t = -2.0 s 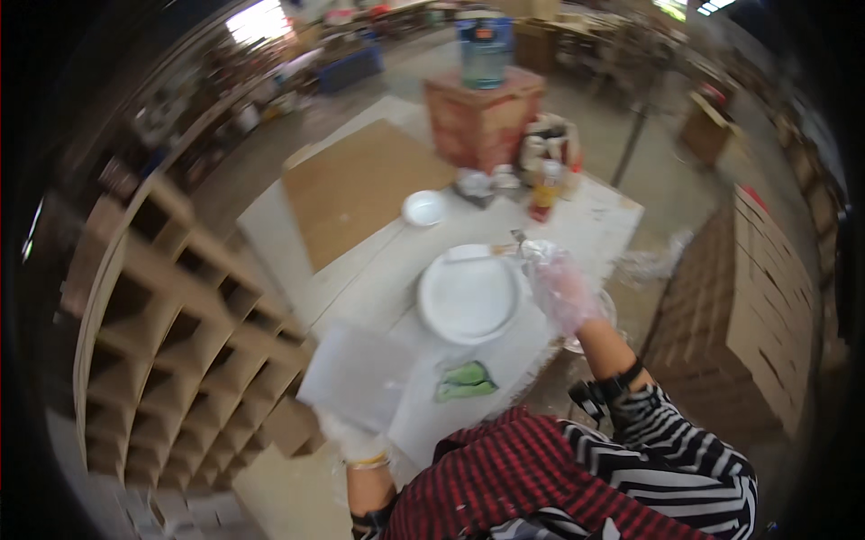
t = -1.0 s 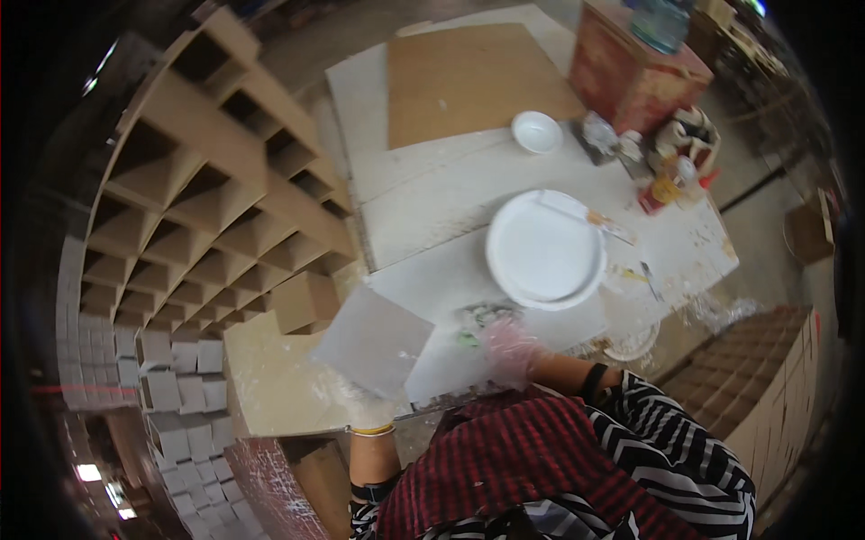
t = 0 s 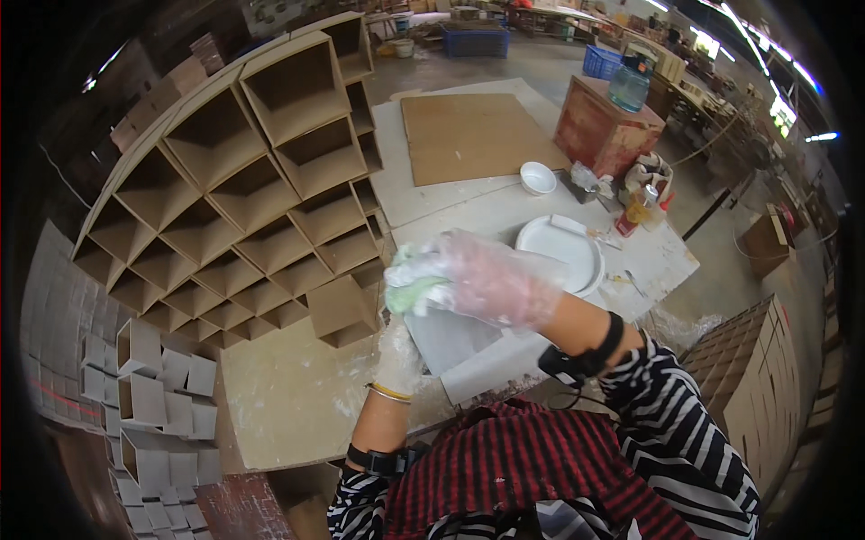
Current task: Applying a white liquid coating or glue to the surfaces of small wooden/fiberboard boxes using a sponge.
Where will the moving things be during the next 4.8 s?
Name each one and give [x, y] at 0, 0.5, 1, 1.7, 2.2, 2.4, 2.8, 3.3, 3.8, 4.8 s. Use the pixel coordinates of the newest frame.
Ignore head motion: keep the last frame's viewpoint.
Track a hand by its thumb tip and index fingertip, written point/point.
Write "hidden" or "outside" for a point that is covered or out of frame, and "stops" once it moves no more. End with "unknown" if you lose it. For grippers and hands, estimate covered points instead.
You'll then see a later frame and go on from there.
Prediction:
white-coated fiberboard box: [453, 331] [417, 314] [428, 300] [407, 295] [453, 317] [452, 323] [474, 334] [477, 336] [457, 297] [460, 314]
green sponge cloth: [414, 283] [463, 293] [517, 326] [542, 288] [487, 258] [488, 270] [468, 292] [448, 284] [497, 230] [490, 251]
left hand: [389, 290]/[413, 271] [371, 292]/[401, 278] [378, 287]/[406, 266] [453, 327]/[435, 300] [440, 321]/[438, 304] [412, 312]/[428, 297] [451, 313]/[460, 300] [472, 340]/[474, 319] [481, 330]/[476, 295] [441, 308]/[441, 289]
right hand: [432, 319]/[401, 308] [471, 334]/[445, 312] [530, 345]/[504, 331] [556, 266]/[534, 265] [500, 228]/[477, 241] [497, 249]/[477, 243] [487, 301]/[460, 276] [472, 287]/[447, 275] [504, 217]/[481, 213] [504, 223]/[478, 226]

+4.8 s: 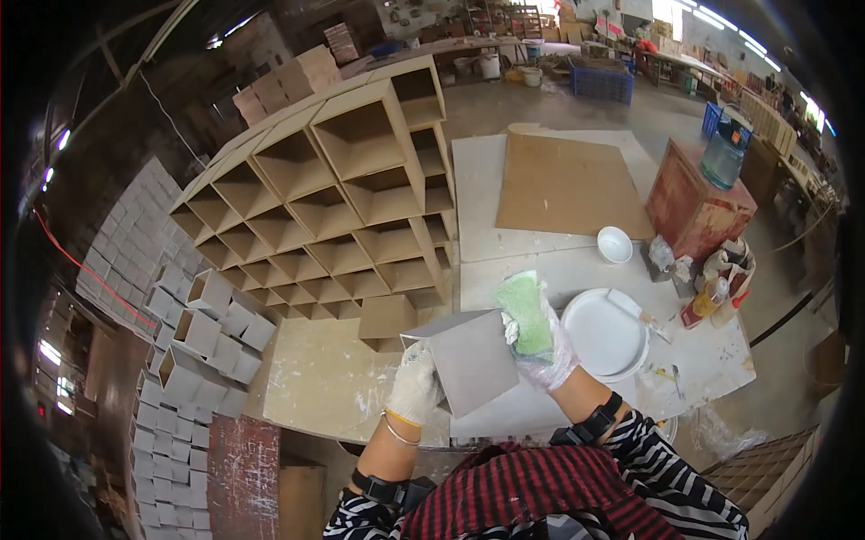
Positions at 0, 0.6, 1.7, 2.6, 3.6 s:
white-coated fiberboard box: [464, 360] [472, 378] [440, 396] [364, 354] [315, 350]
green sponge cloth: [524, 312] [542, 349] [405, 303] [418, 310] [324, 355]
left hand: [447, 350]/[457, 333] [462, 376]/[468, 351] [402, 371]/[425, 364] [360, 392]/[363, 370] [329, 376]/[326, 361]
right hand: [543, 290]/[516, 286] [553, 319]/[521, 328] [410, 327]/[394, 312] [415, 292]/[426, 275] [318, 349]/[316, 342]

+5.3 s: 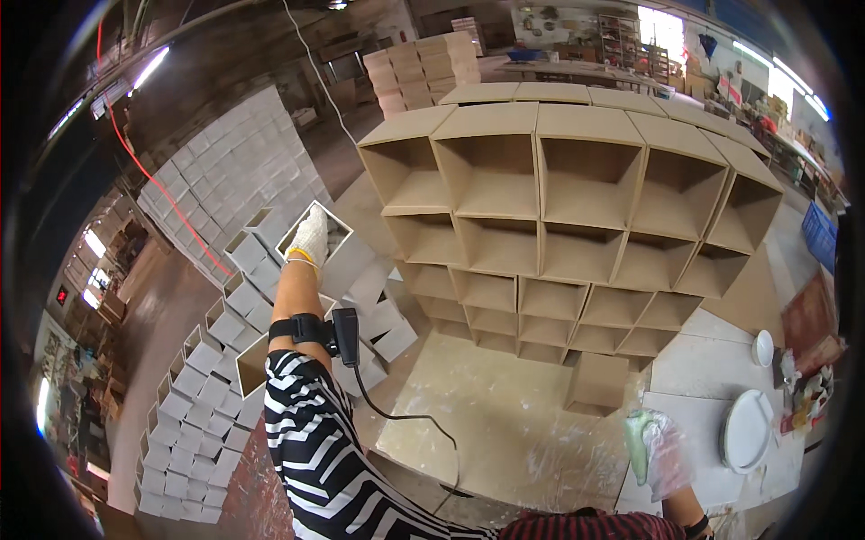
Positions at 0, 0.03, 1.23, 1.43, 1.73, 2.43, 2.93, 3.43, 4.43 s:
green sponge cloth: [638, 443] [637, 444] [681, 427] [699, 438] [706, 460] [704, 453] [664, 471] [681, 481] [669, 495]
brown fiberboard box: [596, 383] [596, 383] [596, 383] [596, 383] [599, 381] [659, 470] [652, 468] [655, 470] [663, 468]
left hand: [315, 202]/[331, 218] [317, 202]/[334, 217] [428, 377]/[426, 356] [546, 433]/[549, 423] [581, 391]/[577, 386] [622, 481]/[630, 477] [625, 477]/[628, 463] [629, 471]/[631, 464] [635, 468]/[639, 460]
right hand: [661, 425]/[650, 418] [660, 426]/[649, 418] [666, 435]/[676, 407] [688, 439]/[695, 414] [702, 461]/[703, 440] [704, 460]/[706, 442] [667, 474]/[665, 467] [684, 483]/[682, 471] [674, 504]/[668, 494]

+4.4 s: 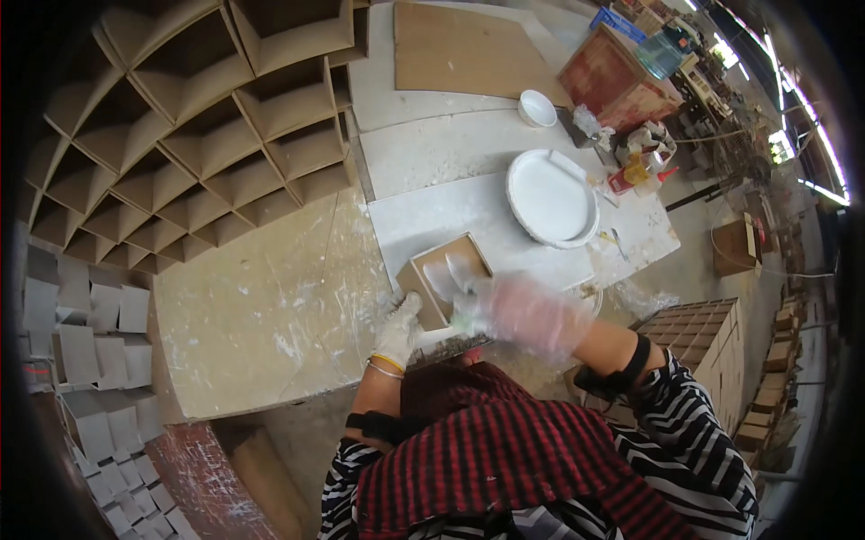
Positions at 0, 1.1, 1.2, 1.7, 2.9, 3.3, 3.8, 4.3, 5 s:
green sponge cloth: [468, 313] [461, 288] [433, 271] [483, 281] [442, 246] [468, 226] [502, 294] [485, 255] [479, 290]
right hand: [484, 323]/[466, 312] [482, 304]/[460, 291] [463, 288]/[447, 279] [517, 303]/[500, 298] [460, 260]/[455, 247] [485, 247]/[462, 232] [515, 311]/[492, 290] [505, 287]/[501, 277] [483, 305]/[467, 290]

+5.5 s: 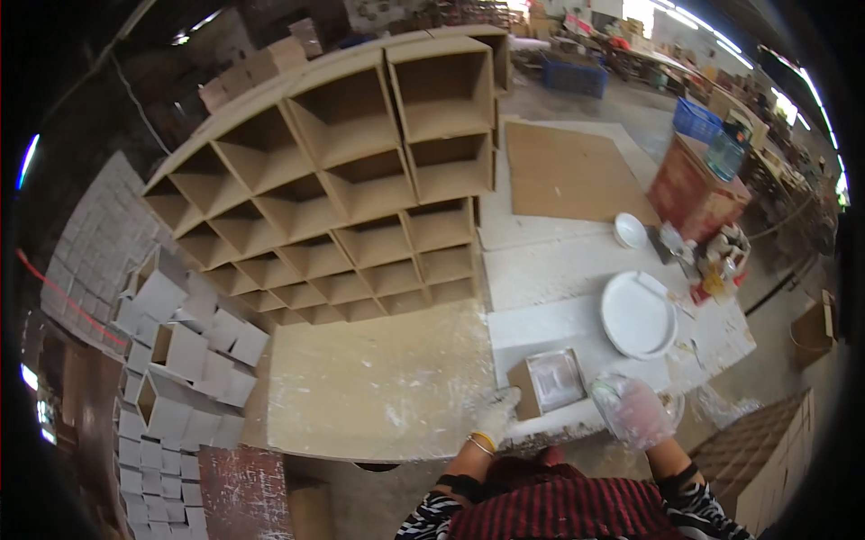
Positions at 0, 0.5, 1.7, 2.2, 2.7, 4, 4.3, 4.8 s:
green sponge cloth: [605, 396] [605, 396] [604, 365] [604, 339] [584, 362] [599, 355] [564, 378] [585, 339]
left hand: [517, 390]/[519, 392] [479, 417]/[471, 406] [536, 527]/[532, 529] [486, 507]/[482, 505] [436, 431]/[448, 428] [540, 412]/[536, 372] [537, 407]/[528, 377] [545, 409]/[538, 378]
right hand: [605, 403]/[601, 391] [602, 385]/[597, 371] [606, 351]/[593, 339] [616, 328]/[607, 319] [592, 367]/[584, 354] [594, 358]/[590, 344] [562, 394]/[553, 377] [576, 350]/[578, 333]

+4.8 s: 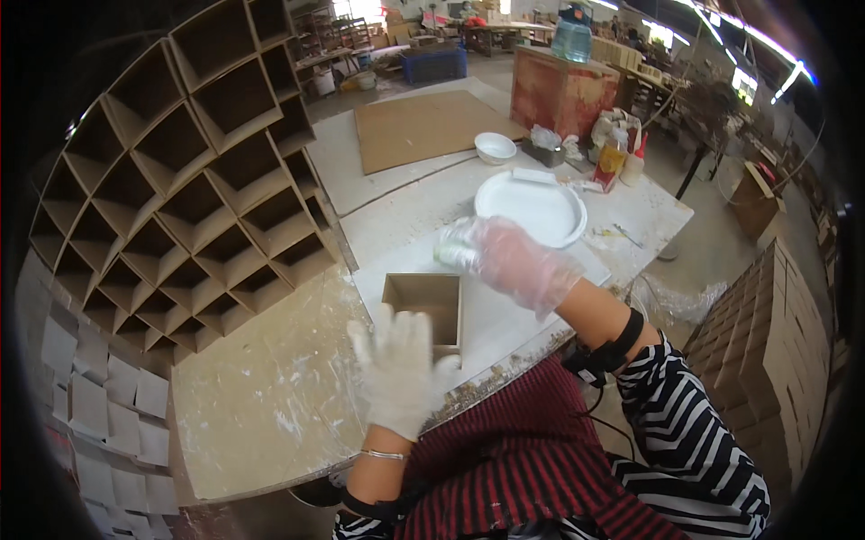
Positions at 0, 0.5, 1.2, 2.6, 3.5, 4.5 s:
green sponge cloth: [456, 247] [457, 269] [392, 253] [389, 348] [484, 320] [455, 263]
brown fiberboard box: [422, 315] [417, 320] [415, 322] [405, 301] [420, 305] [432, 302]
left hand: [450, 358]/[420, 320] [464, 342]/[462, 302] [419, 352]/[354, 320] [419, 351]/[383, 303] [420, 318]/[411, 305] [427, 305]/[435, 294]
right hand: [448, 262]/[446, 247] [465, 271]/[466, 264] [407, 269]/[413, 255] [416, 354]/[393, 348] [490, 347]/[479, 321] [476, 288]/[462, 275]

